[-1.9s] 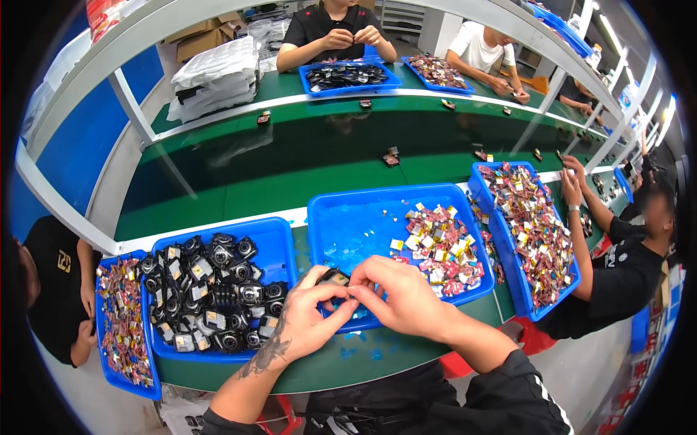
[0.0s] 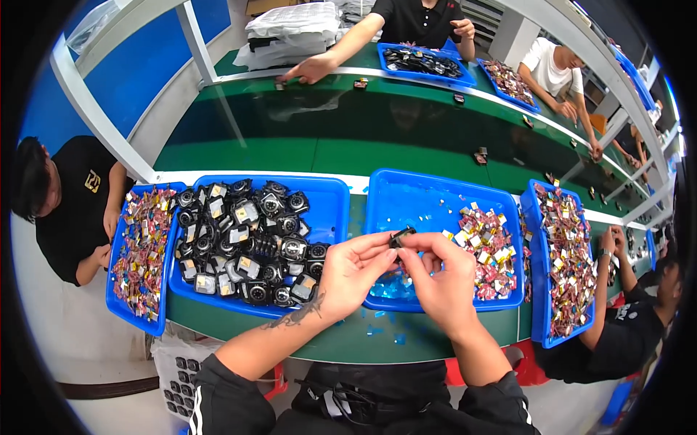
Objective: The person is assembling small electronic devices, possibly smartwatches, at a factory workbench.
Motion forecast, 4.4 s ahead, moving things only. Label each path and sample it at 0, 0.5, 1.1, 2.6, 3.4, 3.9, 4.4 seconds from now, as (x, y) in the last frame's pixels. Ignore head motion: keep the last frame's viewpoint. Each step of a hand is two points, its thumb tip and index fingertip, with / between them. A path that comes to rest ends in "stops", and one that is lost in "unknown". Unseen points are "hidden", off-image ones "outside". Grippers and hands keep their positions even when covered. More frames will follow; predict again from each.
black smartwatch case: (402, 237) (407, 242) (396, 234) (391, 264) (405, 249) stops
red circuit board with battery: (399, 259) (405, 270) (402, 260) (393, 279) (409, 263) (413, 259) (418, 249)
left hand: (392, 253)/(395, 232) (394, 261)/(402, 241) (382, 247)/(384, 227) (383, 282)/(392, 272) (401, 271)/(408, 247) (402, 273)/(409, 246) (401, 263)/(401, 221)
right hand: (407, 252)/(408, 246) (408, 256)/(410, 250) (415, 253)/(424, 243) (414, 277)/(418, 253) (412, 272)/(426, 246) (419, 268)/(434, 245) (412, 261)/(426, 230)

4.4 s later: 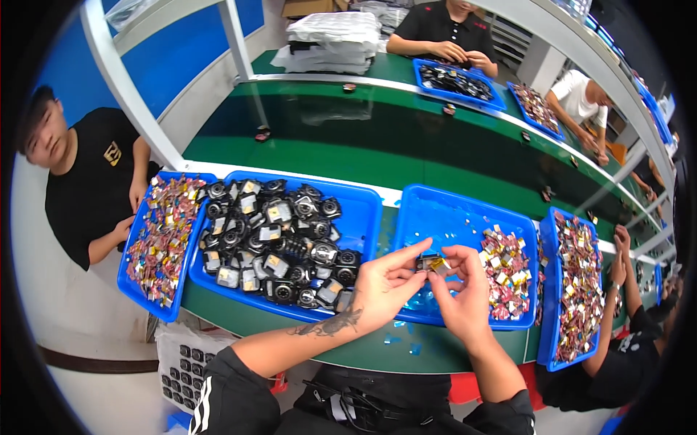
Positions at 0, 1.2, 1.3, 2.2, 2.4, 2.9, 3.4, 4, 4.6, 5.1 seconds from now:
black smartwatch case: (429, 263) (400, 257) (398, 259) (387, 253) (389, 252) (403, 267) (381, 271) (392, 261) (399, 261) (418, 259)
red circuit board with battery: (439, 264) (408, 263) hidden hidden hidden hidden hidden hidden hidden hidden
red circuit board with battery: hidden hidden hidden (469, 263) (435, 287) (421, 295) (405, 301) (416, 286) (425, 286) (419, 278)
left hand: (421, 276)/(425, 237) (410, 273)/(414, 242) (401, 259)/(408, 247) (391, 256)/(398, 236) (409, 294)/(416, 264) (418, 293)/(418, 287) (399, 301)/(400, 291) (413, 282)/(415, 275) (415, 284)/(420, 272) (412, 276)/(421, 243)
right hand: (432, 276)/(447, 247) (411, 256)/(412, 245) (422, 258)/(421, 247) (474, 275)/(480, 270) (447, 292)/(446, 288) (430, 295)/(428, 289) (413, 295)/(409, 293) (435, 279)/(435, 265) (430, 275)/(427, 265) (423, 272)/(425, 265)

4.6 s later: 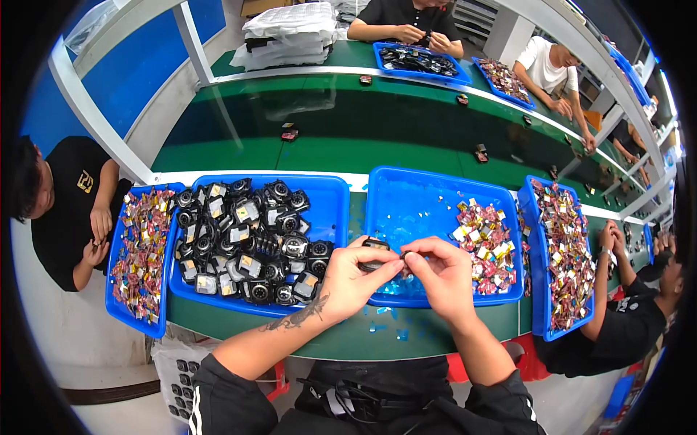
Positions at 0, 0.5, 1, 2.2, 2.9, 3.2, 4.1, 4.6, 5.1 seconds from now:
black smartwatch case: (375, 246) (393, 241) (397, 243) (392, 250) (396, 258) (390, 256) (397, 260) (395, 255) (403, 250)
left hand: (394, 267)/(398, 254) (389, 260)/(395, 224) (392, 266)/(399, 228) (389, 275)/(404, 255) (392, 280)/(403, 268) (386, 276)/(395, 265) (396, 275)/(408, 245) (396, 275)/(399, 237) (395, 264)/(391, 232)
right hand: (408, 257)/(404, 246) (400, 254)/(401, 247) (399, 258)/(402, 249) (414, 267)/(414, 263) (414, 276)/(414, 268) (409, 268)/(411, 270) (411, 275)/(426, 246) (410, 272)/(427, 244) (415, 257)/(424, 226)

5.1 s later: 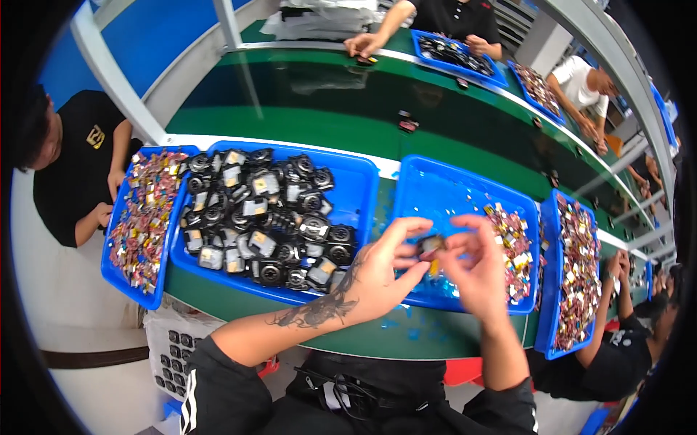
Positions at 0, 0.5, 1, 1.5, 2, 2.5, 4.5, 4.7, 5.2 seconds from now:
black smartwatch case: (431, 246) (460, 141) (487, 150) stops
red circuit board with battery: (437, 257) (466, 144) (489, 155) stops
black smartwatch case: hidden hidden hidden hidden (353, 186) (377, 211) (403, 245) (381, 234) (402, 224)
red circuit board with battery: hidden hidden hidden hidden hidden hidden (432, 263) (411, 262) (464, 254)
right hand: (440, 255)/(453, 224) (457, 144)/(469, 133) (316, 202)/(324, 193) (304, 204)/(310, 192) (388, 212)/(388, 191) (464, 243)/(468, 238) (434, 237)/(431, 250) (439, 232)/(433, 215) (459, 238)/(454, 225)

